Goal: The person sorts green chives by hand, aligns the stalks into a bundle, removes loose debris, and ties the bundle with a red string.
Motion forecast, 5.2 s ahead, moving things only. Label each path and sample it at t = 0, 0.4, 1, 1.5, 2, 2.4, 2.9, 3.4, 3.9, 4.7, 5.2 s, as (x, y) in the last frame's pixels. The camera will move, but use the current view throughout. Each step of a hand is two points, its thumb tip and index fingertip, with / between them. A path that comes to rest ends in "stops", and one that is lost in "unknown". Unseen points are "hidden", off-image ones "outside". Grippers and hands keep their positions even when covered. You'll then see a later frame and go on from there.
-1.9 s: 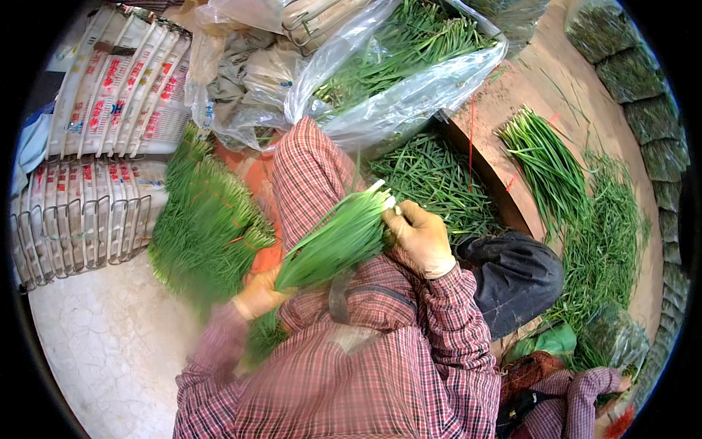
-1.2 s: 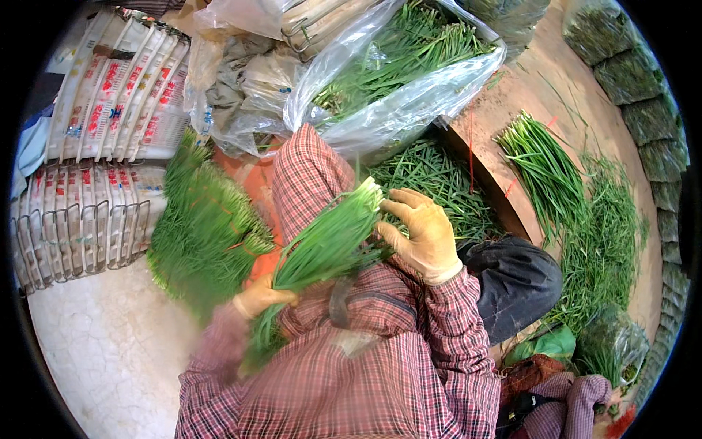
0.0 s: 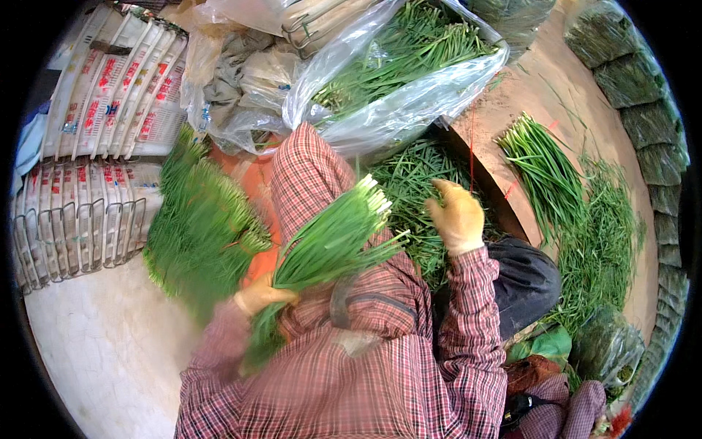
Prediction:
bunch of green chives: (327, 241) (324, 241) (327, 240) (323, 242) (330, 243) (332, 242) (332, 242) (335, 238) (339, 254) (343, 266) (334, 269)
left hand: (296, 299)/(302, 286) (290, 300)/(300, 267) (295, 298)/(300, 294) (299, 297)/(306, 291) (300, 298)/(304, 291) (300, 298)/(304, 294) (298, 296)/(306, 290) (305, 298)/(311, 274) (275, 291)/(291, 253) (277, 275)/(301, 256) (276, 278)/(301, 254)
right hand: (431, 196)/(436, 180) (378, 228)/(380, 213) (394, 201)/(399, 196) (369, 213)/(376, 201) (387, 196)/(389, 195) (391, 254)/(398, 227) (450, 204)/(455, 204) (379, 261)/(380, 247) (412, 232)/(407, 220) (439, 193)/(433, 201) (372, 217)/(381, 213)

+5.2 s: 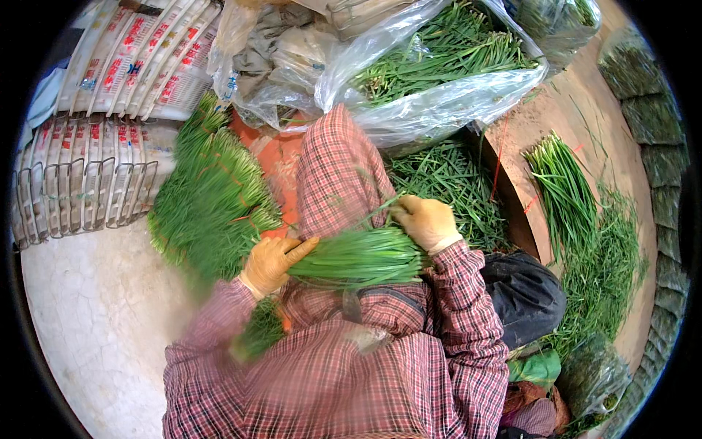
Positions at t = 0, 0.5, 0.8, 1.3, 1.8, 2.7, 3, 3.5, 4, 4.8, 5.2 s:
bunch of green chives: (349, 258) (354, 255) (352, 255) (354, 254) (354, 258) (360, 252) (348, 253) (358, 250) (357, 249) (341, 259) (374, 249)
left hand: (287, 259)/(318, 239) (293, 259)/(320, 238) (294, 261)/(318, 235) (293, 261)/(321, 235) (296, 260)/(320, 233) (295, 262)/(318, 229) (292, 264)/(317, 228) (297, 260)/(318, 228) (290, 275)/(302, 240) (363, 244)/(358, 172) (390, 273)/(374, 205)
right hand: (395, 211)/(403, 208) (419, 242)/(417, 222) (415, 236)/(412, 228) (412, 234)/(410, 216) (404, 238)/(401, 217) (459, 197)/(465, 186) (388, 229)/(388, 225) (493, 206)/(499, 202) (428, 241)/(442, 215) (397, 216)/(393, 197) (400, 216)/(404, 189)

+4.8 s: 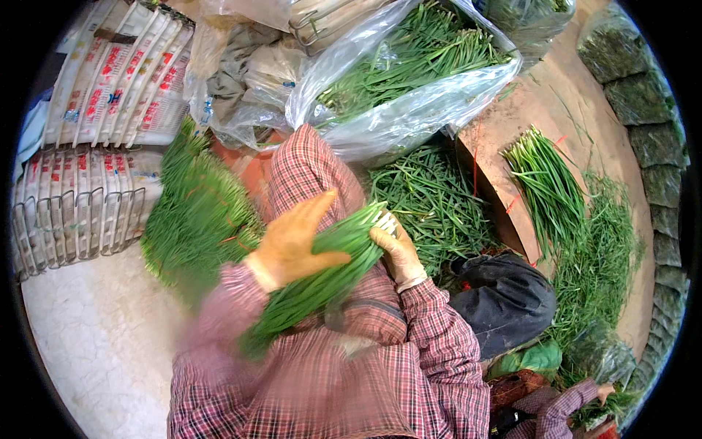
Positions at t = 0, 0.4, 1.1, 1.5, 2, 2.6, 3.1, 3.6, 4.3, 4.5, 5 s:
bunch of green chives: (324, 274) (352, 264) (350, 281) (350, 276) (347, 287) (338, 284) (337, 286) (333, 288) (347, 296) (351, 284) (350, 277)
left hand: (340, 261)/(330, 192) (370, 286)/(352, 221) (357, 291)/(369, 255) (362, 267)/(368, 242) (377, 231)/(379, 220) (323, 198)/(328, 196) (343, 196)/(349, 198) (372, 222)/(381, 205) (378, 299)/(393, 273) (371, 280)/(389, 251) (377, 274)/(388, 236)
right hand: (374, 230)/(371, 210) (375, 231)/(380, 202) (418, 242)/(422, 210) (385, 236)/(391, 210) (380, 235)/(377, 214) (384, 236)/(382, 221) (376, 243)/(379, 221) (385, 248)/(383, 226) (391, 234)/(389, 221) (428, 219)/(427, 203) (402, 244)/(395, 237)

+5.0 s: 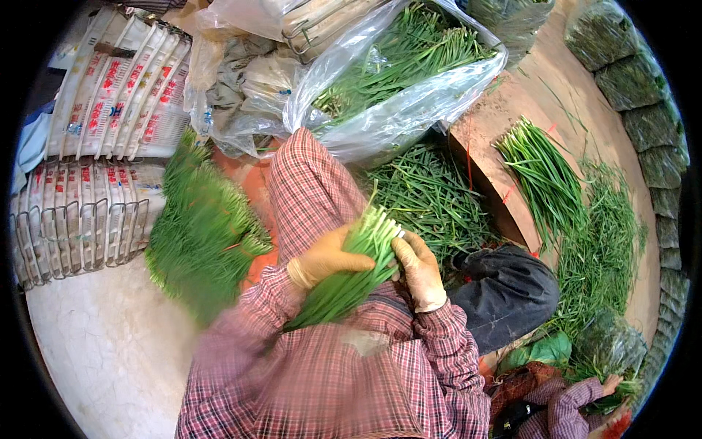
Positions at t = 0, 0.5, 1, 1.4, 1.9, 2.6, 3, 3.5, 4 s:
bunch of green chives: (349, 272) (360, 284) (357, 283) (343, 267) (337, 219) (355, 225) (360, 235) (369, 241) (365, 250)
single yellowish chive stalk: hidden (389, 232) (431, 197) hidden hidden hidden hidden hidden hidden
left hand: (375, 265)/(384, 230) (382, 291)/(397, 252) (374, 290)/(388, 252) (349, 273)/(362, 250) (342, 218)/(353, 196) (365, 212)/(374, 184) (371, 228)/(385, 199) (379, 235)/(394, 201) (357, 222)/(401, 210)
right hand: (398, 237)/(391, 232) (406, 229)/(399, 216) (484, 183)/(474, 186) (419, 191)/(421, 189) (421, 185)/(424, 186) (386, 203)/(386, 197) (412, 202)/(409, 200) (406, 198)/(415, 158) (389, 206)/(391, 151)

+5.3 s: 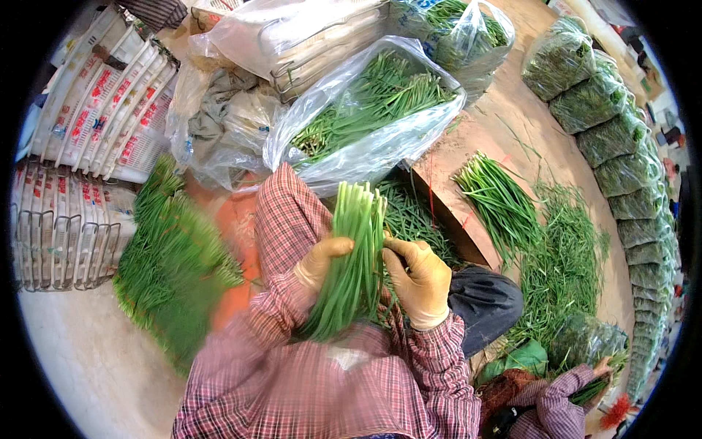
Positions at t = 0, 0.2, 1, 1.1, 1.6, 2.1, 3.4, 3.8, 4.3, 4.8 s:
bunch of green chives: (351, 261) (350, 263) (353, 264) (355, 266) (358, 265) (361, 269) (376, 298) (437, 261) (389, 284) (389, 211)
left hand: (351, 242)/(377, 225) (349, 243)/(378, 228) (332, 240)/(367, 229) (332, 246)/(367, 235) (347, 248)/(382, 233) (361, 259)/(383, 243) (382, 291)/(398, 258) (373, 295)/(384, 266) (403, 284)/(413, 215) (403, 223)/(399, 190)
right hand: (386, 258)/(391, 243) (382, 263)/(390, 251) (391, 255)/(383, 227) (390, 255)/(383, 232) (380, 309)/(374, 303) (400, 234)/(401, 221) (371, 247)/(364, 215) (500, 199)/(510, 175) (387, 233)/(390, 201) (406, 212)/(450, 156)

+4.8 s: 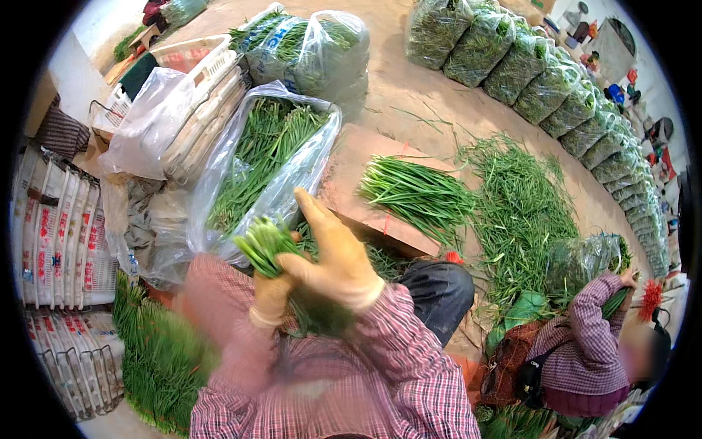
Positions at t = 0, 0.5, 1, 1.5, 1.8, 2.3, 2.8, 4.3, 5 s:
bunch of green chives: (283, 261) (399, 192) (417, 168) (407, 176) (394, 184) stops
left hand: (304, 265)/(292, 236) (405, 228)/(395, 198) (377, 199)/(378, 207) (371, 183)/(369, 186) (357, 193)/(354, 190) (303, 126)/(280, 127) (290, 123)/(274, 117) (380, 199)/(377, 199) (307, 127)/(291, 131)
right hand: (286, 260)/(305, 192) (407, 220)/(418, 179) (440, 180)/(427, 146) (406, 194)/(413, 161) (397, 196)/(405, 160) (395, 200)/(401, 165) (397, 195)/(403, 163) (395, 201)/(407, 165) (383, 172)/(387, 145)

